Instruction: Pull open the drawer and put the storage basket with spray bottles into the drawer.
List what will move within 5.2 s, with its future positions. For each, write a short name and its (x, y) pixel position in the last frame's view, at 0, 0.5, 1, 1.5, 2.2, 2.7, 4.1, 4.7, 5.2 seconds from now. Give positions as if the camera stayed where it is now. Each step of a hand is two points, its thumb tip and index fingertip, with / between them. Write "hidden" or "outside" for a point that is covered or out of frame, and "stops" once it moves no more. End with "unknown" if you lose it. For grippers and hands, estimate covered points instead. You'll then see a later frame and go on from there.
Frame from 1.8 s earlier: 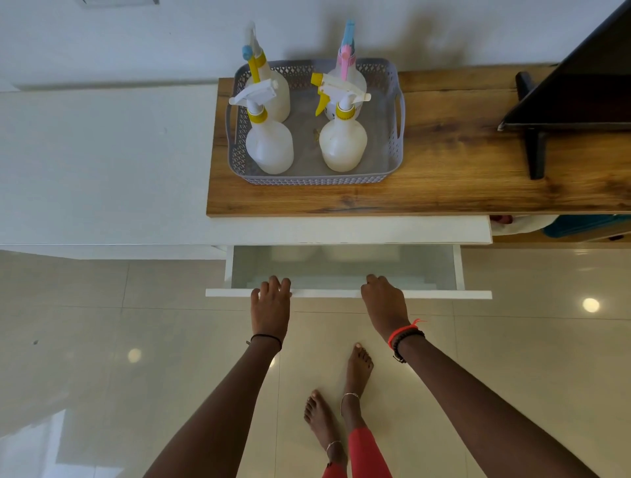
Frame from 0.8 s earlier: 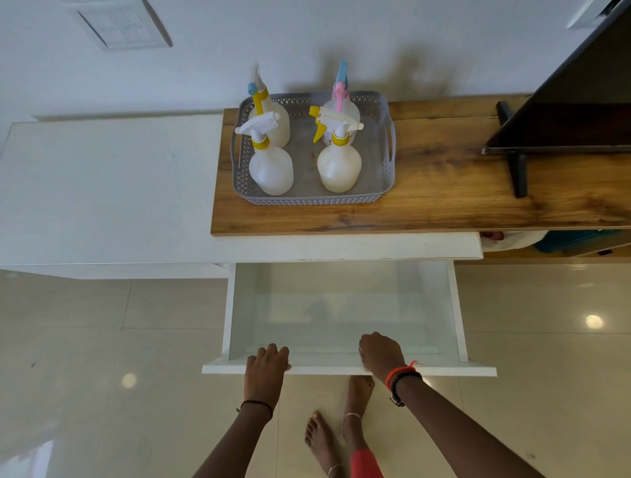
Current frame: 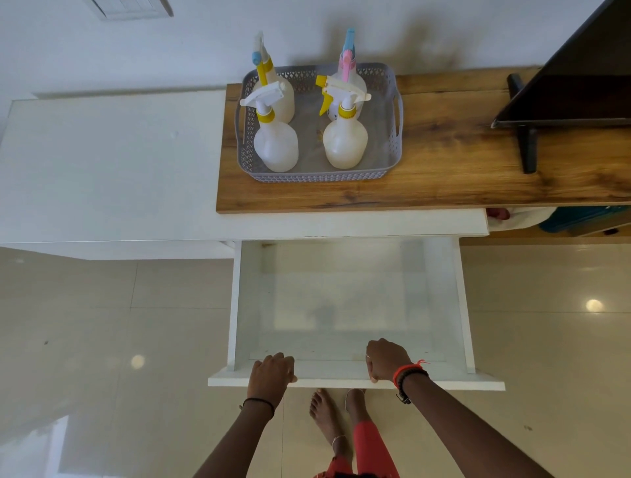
gray basket with spray bottles: (318, 123) (318, 123) (318, 123) (318, 123) (318, 123) (317, 123) (309, 197) (319, 269) (332, 307)
left hand: (294, 372)/(288, 369) (294, 385)/(288, 383) (291, 375)/(289, 372) (257, 251)/(259, 255) (231, 118)/(241, 117) (240, 121)/(244, 121) (224, 180)/(228, 196) (225, 252)/(233, 260) (244, 292)/(249, 305)
right hand: (382, 371)/(375, 367) (381, 387)/(375, 382) (379, 377)/(374, 373) (406, 243)/(400, 242) (416, 106)/(415, 109) (399, 101)/(395, 110) (403, 180)/(398, 185) (416, 251)/(411, 246) (423, 293)/(414, 289)

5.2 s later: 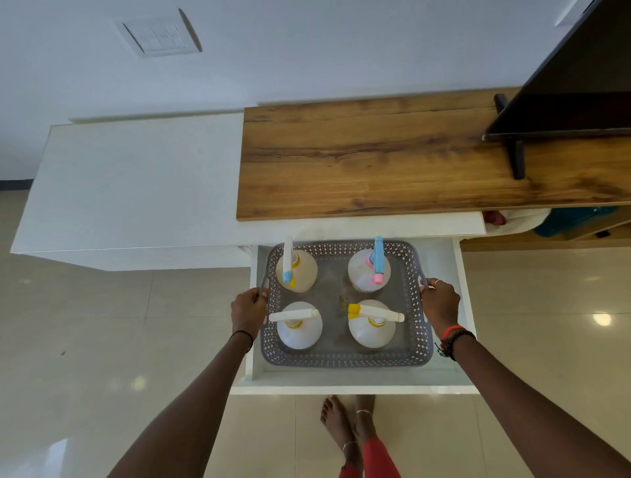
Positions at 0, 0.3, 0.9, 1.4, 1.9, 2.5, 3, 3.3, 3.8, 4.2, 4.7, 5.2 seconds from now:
white drawer: (361, 319) (361, 319) (361, 319) (361, 319) (361, 319) (361, 319) (361, 319) (359, 319) (360, 318) (360, 314) (359, 294) (358, 280)
gray basket with spray bottles: (345, 304) (350, 310) (352, 308) (354, 304) (356, 302) (355, 301) (357, 302) (357, 302) (357, 302) (356, 296) (354, 270) (353, 255)
left hand: (264, 290)/(269, 302) (275, 297)/(278, 309) (292, 299)/(298, 302) (297, 297)/(302, 301) (300, 297)/(306, 299) (300, 296)/(303, 298) (288, 321)/(286, 319) (336, 371)/(335, 374) (352, 389)/(345, 379) (350, 377)/(344, 369) (350, 342)/(340, 332) (348, 309)/(335, 302)
right hand: (429, 288)/(420, 285) (427, 295)/(418, 293) (416, 298)/(410, 300) (415, 293)/(409, 294) (413, 291)/(409, 293) (414, 295)/(411, 294) (431, 318)/(426, 314) (407, 352)/(401, 354) (376, 397)/(377, 379) (376, 386)/(376, 368) (373, 344)/(374, 329) (369, 312)/(374, 298)

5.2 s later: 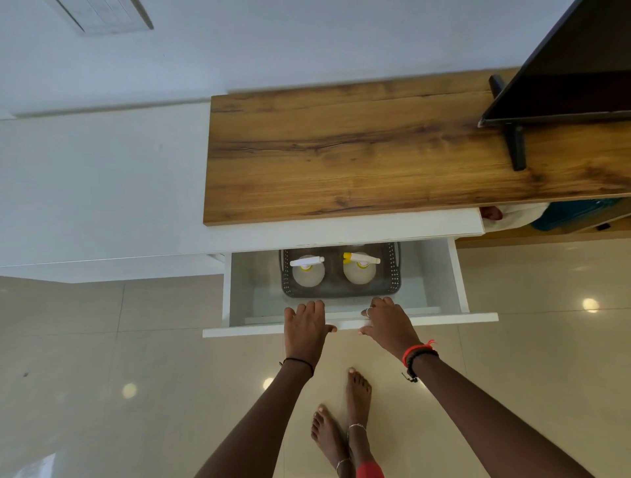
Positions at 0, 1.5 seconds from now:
white drawer: (345, 287) (343, 265)
left hand: (334, 322)/(318, 315) (290, 273)/(315, 284)
right hand: (357, 324)/(363, 307) (409, 268)/(400, 275)

